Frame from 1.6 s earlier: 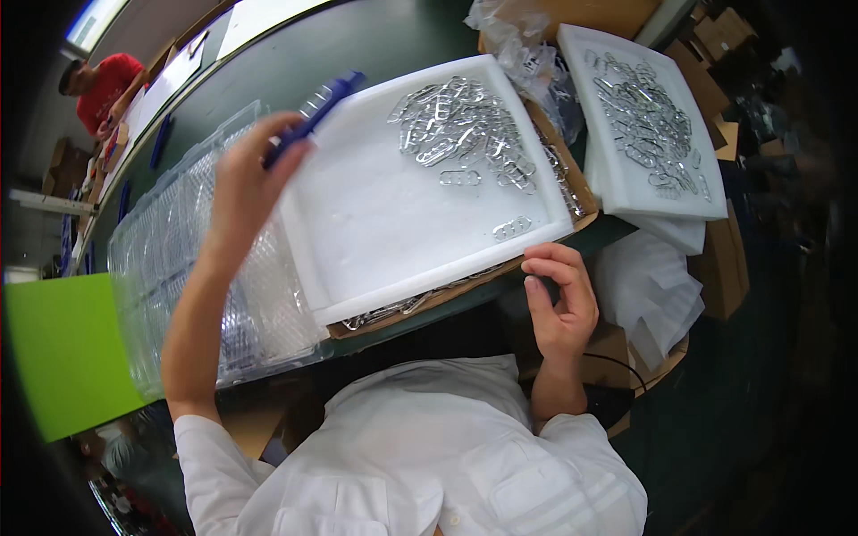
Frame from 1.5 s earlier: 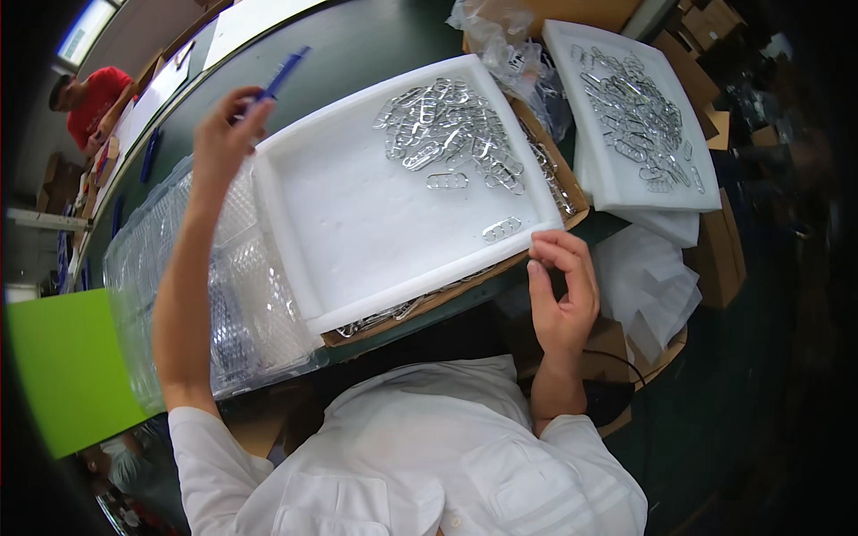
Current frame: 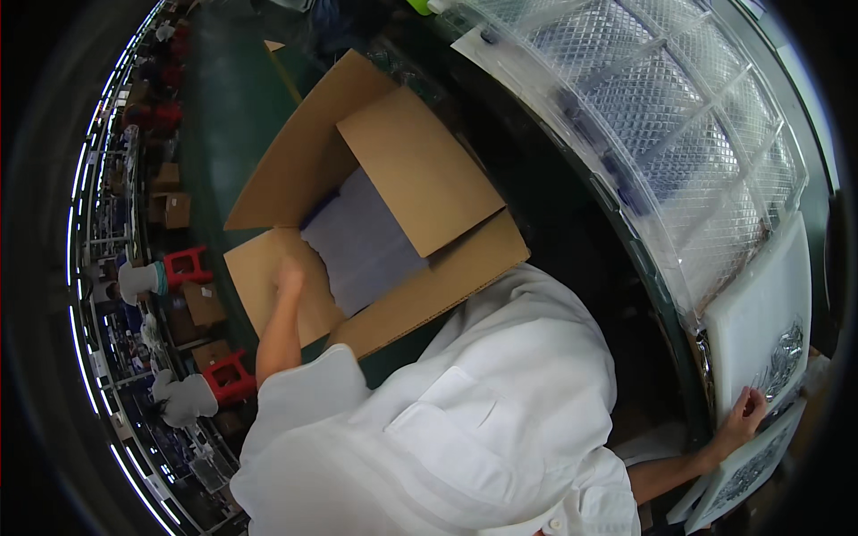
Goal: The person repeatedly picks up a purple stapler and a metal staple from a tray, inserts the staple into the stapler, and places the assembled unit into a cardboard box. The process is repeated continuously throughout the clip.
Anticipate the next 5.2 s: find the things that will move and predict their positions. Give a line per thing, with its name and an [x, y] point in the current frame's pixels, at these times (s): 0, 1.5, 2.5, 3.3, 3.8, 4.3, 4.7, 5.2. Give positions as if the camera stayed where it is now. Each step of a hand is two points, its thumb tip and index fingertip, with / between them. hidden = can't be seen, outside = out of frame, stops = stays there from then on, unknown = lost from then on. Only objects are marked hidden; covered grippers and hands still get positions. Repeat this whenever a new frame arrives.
purple plastic shell: hidden [548, 187] [644, 351] [641, 322] [619, 374] [675, 324] [773, 61] [773, 61]
oval chrome insert: hidden hidden [689, 385] [679, 356] [681, 420] [749, 392] hidden hidden
large open cardboard box: [369, 221] [391, 170] stops
left hand: [302, 268]/[297, 267] [611, 256]/[617, 240] [658, 383]/[671, 378] [670, 364]/[670, 364] [644, 411]/[703, 405] [720, 390]/[754, 383] unknown
right hand: [751, 393]/[755, 392] [727, 427]/[736, 424] [702, 386]/[725, 391] [684, 361]/[700, 357] [684, 412]/[708, 423] [700, 412]/[719, 418] [695, 434]/[705, 440] [708, 413]/[715, 409]

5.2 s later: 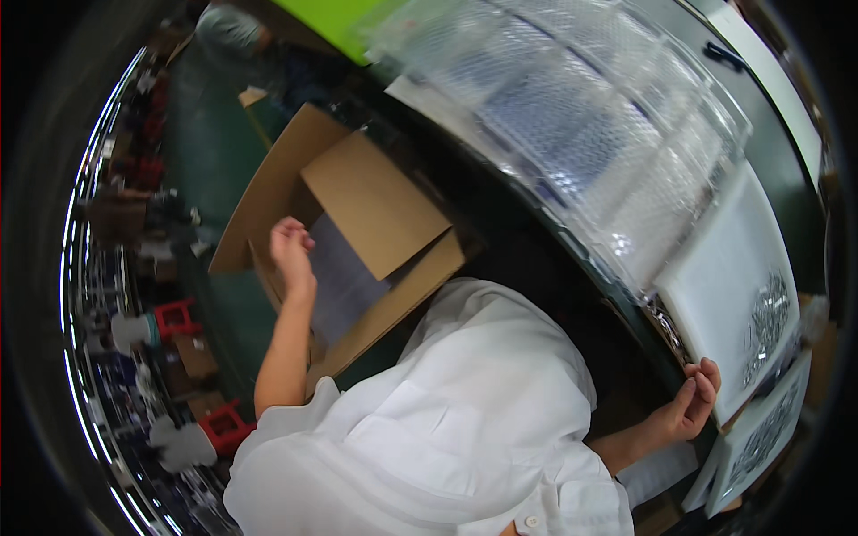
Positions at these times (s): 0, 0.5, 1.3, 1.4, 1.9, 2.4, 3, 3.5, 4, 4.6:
purple plastic shell: hidden hidden hidden hidden hidden hidden hidden [391, 240] [461, 326] [664, 296]
oval chrome insert: hidden hidden hidden hidden hidden [756, 371] [760, 333] [748, 357] [537, 358] [607, 354]
white foam sheet: [342, 279] [329, 271] [616, 363] [637, 360] [591, 531] [622, 496] stops
large open cardboard box: [342, 241] [342, 241] [342, 241] [342, 241] [342, 241] [367, 222] [340, 225] stops
left hand: [301, 230]/[298, 221] [376, 280]/[364, 271] [521, 391]/[594, 338] [524, 372]/[607, 334] [287, 184]/[298, 182] [396, 140]/[389, 120] [395, 252]/[393, 241] [397, 248]/[391, 237] [468, 281]/[483, 251] [614, 263]/[629, 272]
right hand: [692, 381]/[697, 375] [675, 347]/[679, 340] [548, 357]/[624, 318] [605, 391]/[639, 388] [612, 519]/[612, 522] [758, 380]/[764, 374] [761, 338]/[768, 334] [749, 366]/[758, 357] [551, 369]/[551, 357] [615, 362]/[627, 353]

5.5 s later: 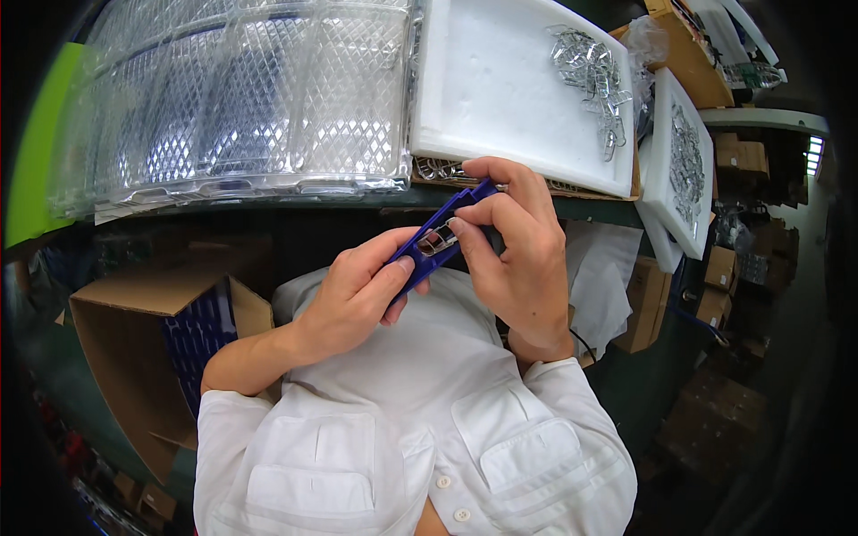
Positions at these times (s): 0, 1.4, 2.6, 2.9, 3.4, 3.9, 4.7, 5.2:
purple plastic shell: [434, 243] [567, 254] outside outside hidden hidden hidden hidden
purple plastic shell: hidden hidden hidden hidden hidden [205, 309] [185, 338] [369, 198]
oval chrome insert: [438, 239] [496, 256] hidden hidden hidden hidden hidden hidden
oval chrome insert: hidden hidden [570, 145] [570, 145] [605, 141] [601, 139] [384, 316] [392, 259]
left hand: [405, 264]/[432, 237] [429, 285]/[469, 223] outside unknown
right hand: [464, 223]/[476, 216] [524, 238]/[561, 221] [592, 151]/[598, 142] [588, 136]/[593, 124] [616, 140]/[619, 125] [614, 148]/[617, 133] [397, 340]/[391, 334] [419, 266]/[413, 254]

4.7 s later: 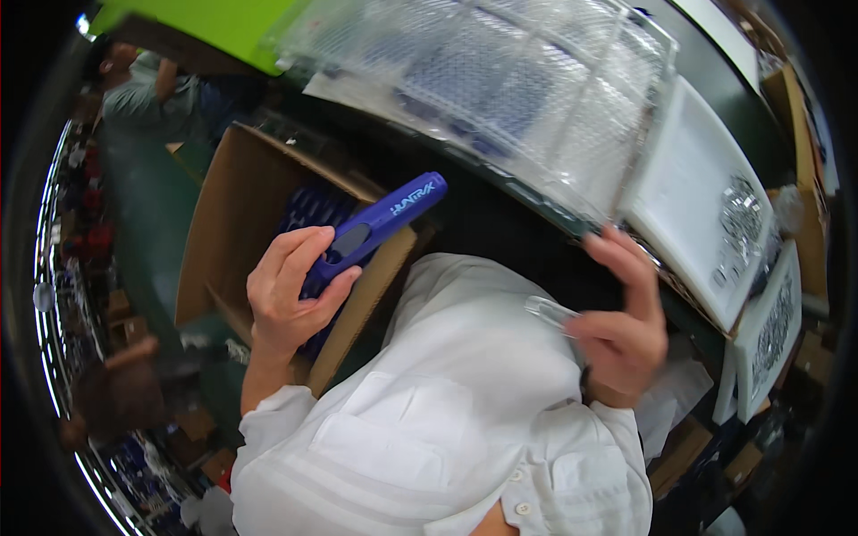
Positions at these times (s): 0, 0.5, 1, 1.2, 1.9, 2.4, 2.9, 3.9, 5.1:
purple plastic shell: [371, 228] [609, 219] [593, 254] [598, 287] [613, 288] [624, 279] [617, 275] [605, 287] [679, 96]
oval chrome insert: [551, 314] [569, 279] [638, 292] [632, 296] [603, 290] hidden hidden [589, 288] [676, 97]
left hand: [346, 265]/[330, 232] [618, 223]/[621, 208] [608, 236]/[611, 239] [592, 305]/[613, 268] [587, 303]/[616, 276] [604, 289]/[610, 285] [607, 283]/[607, 280] [592, 287]/[589, 289] [656, 91]/[668, 69]
right hand: [567, 330]/[572, 321] [594, 291]/[599, 279] [666, 291]/[672, 273] [663, 294]/[673, 287] [633, 285]/[647, 287] [629, 286]/[644, 273] [627, 280]/[642, 271] [609, 291]/[622, 280] [682, 277]/[699, 258]

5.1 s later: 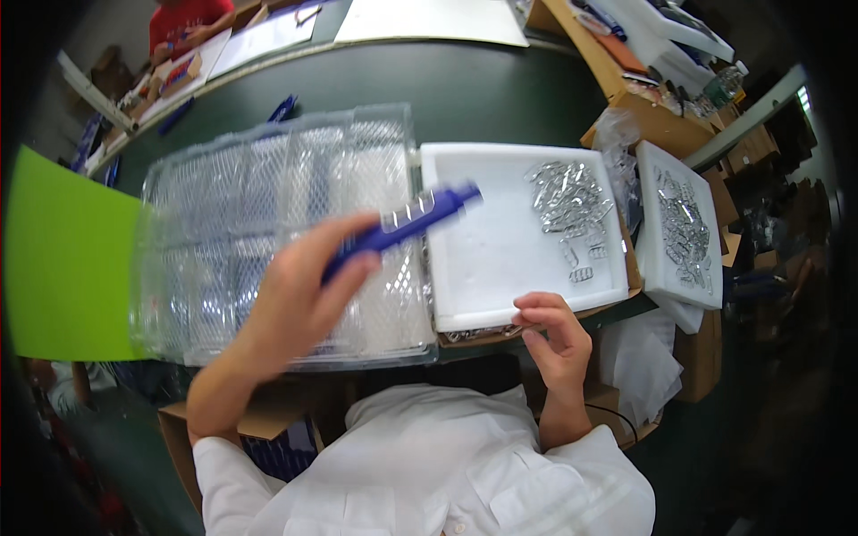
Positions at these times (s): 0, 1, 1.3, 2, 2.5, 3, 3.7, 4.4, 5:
purple plastic shell: hidden hidden hidden hidden hidden hidden [268, 459] [450, 395] [454, 385]
oval chrome insert: hidden hidden hidden [568, 234] [574, 240] [588, 256] [524, 349] [456, 384] [454, 383]
left hand: [373, 253]/[374, 212] [244, 461]/[240, 454] [307, 437]/[301, 432] [318, 419]/[307, 412] [315, 406]/[305, 400] [300, 433]/[295, 421] [268, 468]/[269, 427] [426, 419]/[453, 377] [440, 403]/[452, 376]
right hand: [524, 334]/[524, 314] [576, 244]/[578, 235] [573, 234]/[571, 211] [569, 233]/[572, 216] [578, 246]/[579, 239] [594, 255]/[597, 243] [539, 342]/[544, 329] [472, 368]/[482, 368] [473, 363]/[483, 346]

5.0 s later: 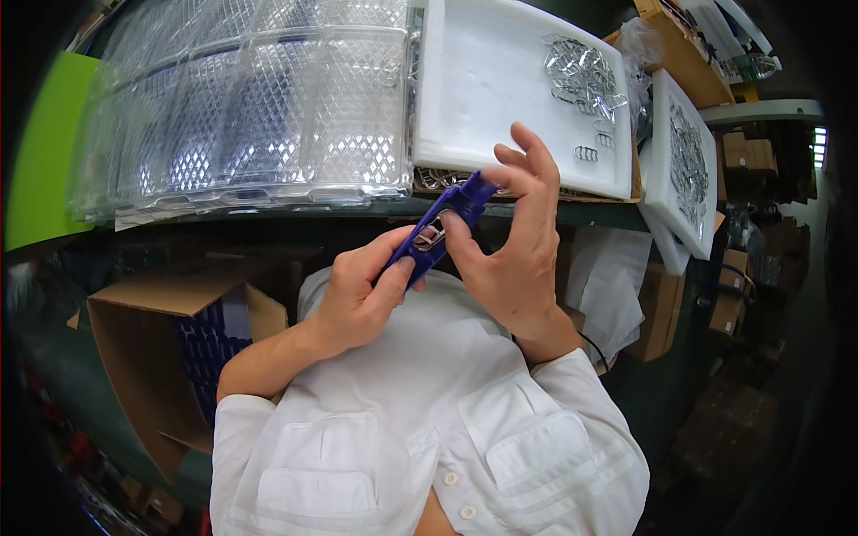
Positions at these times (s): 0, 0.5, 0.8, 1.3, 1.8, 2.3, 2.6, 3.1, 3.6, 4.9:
purple plastic shell: [429, 239] [433, 243] [444, 232] [478, 238] [511, 221] [520, 236] [515, 243] [521, 244] [523, 237] [518, 230]
oval chrome insert: [430, 234] [430, 248] [435, 240] [488, 235] [518, 216] [522, 237] [515, 242] [531, 243] [527, 235] [518, 242]
left hand: [405, 264]/[426, 231] [417, 246]/[425, 244] [430, 264]/[440, 238] [442, 279]/[458, 211] [486, 269]/[507, 213] [480, 270]/[514, 236] [478, 278]/[507, 239] [476, 286]/[497, 229] [477, 283]/[502, 228] [500, 249]/[500, 236]
right hand: [461, 209]/[481, 181] [439, 232]/[447, 209] [455, 224]/[465, 200] [502, 220]/[514, 194] [523, 211]/[536, 181] [533, 225]/[547, 200] [532, 231]/[541, 208] [542, 231]/[556, 207] [542, 228]/[552, 198] [511, 248]/[528, 197]

